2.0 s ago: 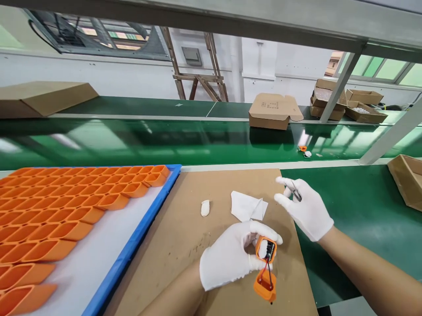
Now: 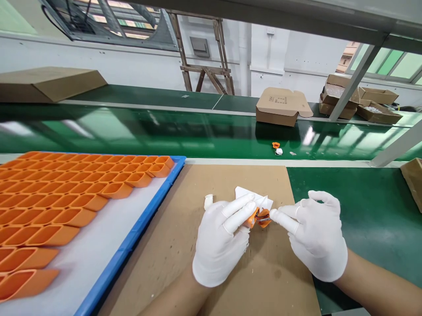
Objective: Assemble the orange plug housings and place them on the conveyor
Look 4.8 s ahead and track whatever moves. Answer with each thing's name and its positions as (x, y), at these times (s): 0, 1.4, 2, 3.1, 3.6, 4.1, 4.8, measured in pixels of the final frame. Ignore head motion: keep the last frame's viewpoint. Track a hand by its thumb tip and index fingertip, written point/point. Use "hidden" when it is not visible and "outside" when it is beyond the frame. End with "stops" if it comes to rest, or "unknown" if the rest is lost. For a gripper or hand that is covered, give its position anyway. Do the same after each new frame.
orange housing with wired plug fitted: (256, 218) (263, 221) (260, 217) (233, 146) stops
orange housing shell: hidden hidden hidden hidden (178, 196) (243, 233) (243, 238)
orange plug cap with white padded circuit board: (278, 148) (278, 148) (278, 148) (205, 145) (226, 172) (269, 228) (272, 261)
metal tweezers: hidden (265, 225) (294, 214) (219, 143) hidden hidden (282, 223)
left hand: (241, 214)/(258, 206) (243, 218)/(260, 208) (258, 220)/(259, 201) (112, 197)/(116, 202) (195, 188)/(198, 183) (265, 204)/(261, 222) (257, 207)/(257, 238)
right hand: (288, 210)/(277, 220) (296, 222)/(277, 224) (278, 217)/(273, 198) (222, 142)/(225, 138) unknown

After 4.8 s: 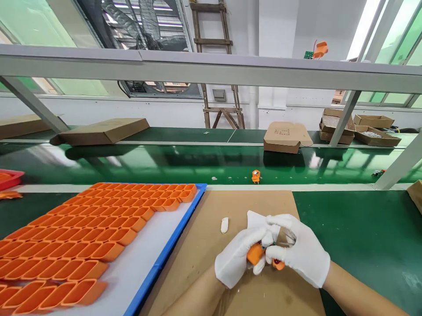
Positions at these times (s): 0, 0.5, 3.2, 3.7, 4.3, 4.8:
orange housing shell: (255, 254) (253, 253) (268, 245) (269, 250) (267, 243) (268, 246)
orange plug cap with white padded circuit board: (277, 257) (269, 236) (281, 224) (286, 225) (285, 222) (283, 227)
metal tweezers: (288, 241) (289, 256) (305, 265) (309, 264) (308, 261) (304, 270)
left hand: (266, 226)/(267, 256) (260, 233)/(261, 252) (274, 261)/(275, 235) (274, 259)/(282, 236) (275, 252)/(273, 224) (276, 259)/(274, 226)
right hand: (271, 252)/(265, 230) (269, 251)/(259, 236) (286, 240)/(271, 247) (290, 241)/(283, 229) (291, 244)/(284, 224) (290, 242)/(274, 252)

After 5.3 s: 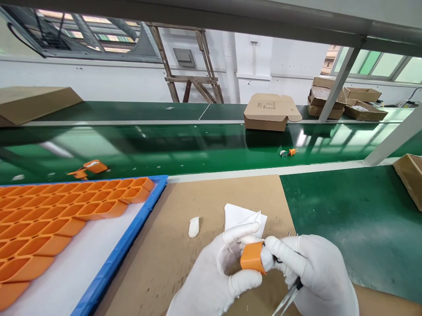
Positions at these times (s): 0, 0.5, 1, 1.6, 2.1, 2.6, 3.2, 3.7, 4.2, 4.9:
orange housing shell: (253, 257) (252, 250) (256, 256) (256, 260) (260, 261) (257, 252) (249, 249) (249, 259) (243, 245) (249, 253)
orange plug cap with white padded circuit board: (269, 257) (264, 248) (268, 254) (272, 255) (271, 257) (264, 249) (272, 240) (276, 249) (280, 239) (268, 262)
metal tweezers: (289, 298) (292, 288) (295, 297) (279, 309) (285, 308) (289, 269) (300, 232) (295, 267) (300, 233) (296, 278)
left hand: (260, 278)/(257, 231) (264, 267)/(256, 236) (270, 274)/(262, 241) (273, 277)/(266, 247) (275, 282)/(270, 246) (268, 269)/(266, 238) (262, 265)/(265, 243) (254, 289)/(267, 259) (249, 263)/(257, 227) (258, 273)/(257, 239)
right hand: (278, 240)/(269, 274) (274, 246)/(263, 224) (278, 253)/(261, 247) (278, 247)/(282, 267) (278, 246)/(287, 270) (284, 242)/(262, 242) (278, 231)/(271, 233) (270, 252)/(254, 244) (278, 238)/(269, 216) (269, 266)/(266, 246)

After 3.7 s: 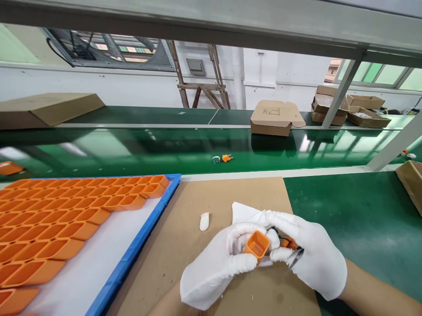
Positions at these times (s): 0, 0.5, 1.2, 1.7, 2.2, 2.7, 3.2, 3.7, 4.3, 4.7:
orange housing shell: (256, 245) (250, 236) (255, 243) (257, 245) (260, 243) (259, 246) (265, 253) (261, 241) (260, 237) (260, 237)
orange plug cap with white padded circuit board: (280, 241) (283, 233) (273, 248) (275, 249) (275, 249) (275, 250) (280, 259) (271, 240) (268, 237) (270, 236)
metal tweezers: (296, 257) (301, 228) (297, 262) (294, 269) (300, 251) (304, 236) (303, 238) (291, 258) (277, 280) (288, 285)
left hand: (261, 266)/(271, 247) (255, 252)/(262, 221) (263, 259)/(262, 231) (264, 263)/(264, 235) (271, 256)/(271, 236) (271, 265)/(268, 238) (274, 275)/(273, 242) (270, 255)/(264, 229) (271, 248)/(266, 226) (270, 249)/(264, 228)
right hand: (274, 244)/(260, 235) (281, 233)/(273, 212) (273, 255)/(272, 232) (271, 248)/(276, 267) unknown

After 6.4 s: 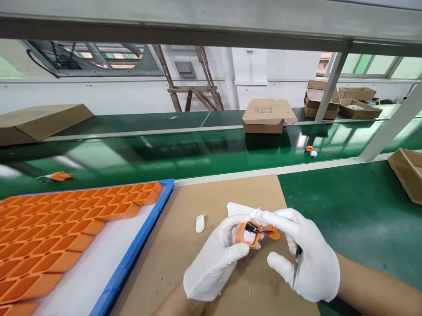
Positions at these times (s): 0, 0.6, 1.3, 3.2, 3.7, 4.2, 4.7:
orange housing shell: (248, 234) (258, 234) (251, 235) (247, 244) (249, 246) (252, 244) (250, 240)
orange plug cap with white padded circuit board: (259, 233) (272, 245) (263, 233) (264, 243) (265, 247) (270, 245) (263, 238)
metal tweezers: (297, 263) (285, 235) (293, 253) (289, 270) (288, 280) (276, 288) (294, 263)
left hand: (254, 244)/(254, 224) (251, 231)/(261, 213) (263, 243)/(259, 221) (256, 259)/(257, 230) (258, 262)/(258, 232) (264, 256)/(261, 231) (259, 256)/(254, 230)
right hand: (274, 247)/(260, 217) (261, 229)/(262, 252) (275, 231)/(262, 231) (264, 238)/(256, 255) (265, 243)/(252, 249) (269, 239)/(270, 248) (270, 235)/(259, 226)

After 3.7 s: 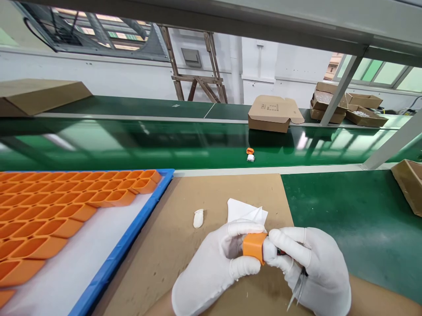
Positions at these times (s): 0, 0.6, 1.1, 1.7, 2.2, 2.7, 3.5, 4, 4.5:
orange housing shell: (254, 248) (257, 245) (255, 241) (258, 244) (258, 244) (256, 245) (259, 260) (262, 258) (265, 256)
orange plug cap with white padded circuit board: (272, 250) (274, 248) (270, 240) (269, 245) (277, 239) (271, 243) (263, 258) (270, 257) (278, 264)
metal tweezers: (297, 288) (280, 294) (303, 270) (287, 291) (274, 292) (316, 270) (294, 242) (294, 240) (298, 237)
left hand: (264, 266)/(263, 233) (271, 260)/(265, 232) (265, 259)/(259, 230) (271, 263)/(264, 233) (269, 259)/(264, 233) (258, 263)/(261, 236) (256, 277)/(259, 245) unknown
right hand: (273, 246)/(257, 251) (274, 241)/(274, 250) (277, 238)/(267, 227) (277, 235)/(289, 266) (280, 239)/(275, 242) (287, 247)/(275, 226) (270, 262)/(283, 266) (265, 267)/(286, 265) (265, 259)/(290, 259)

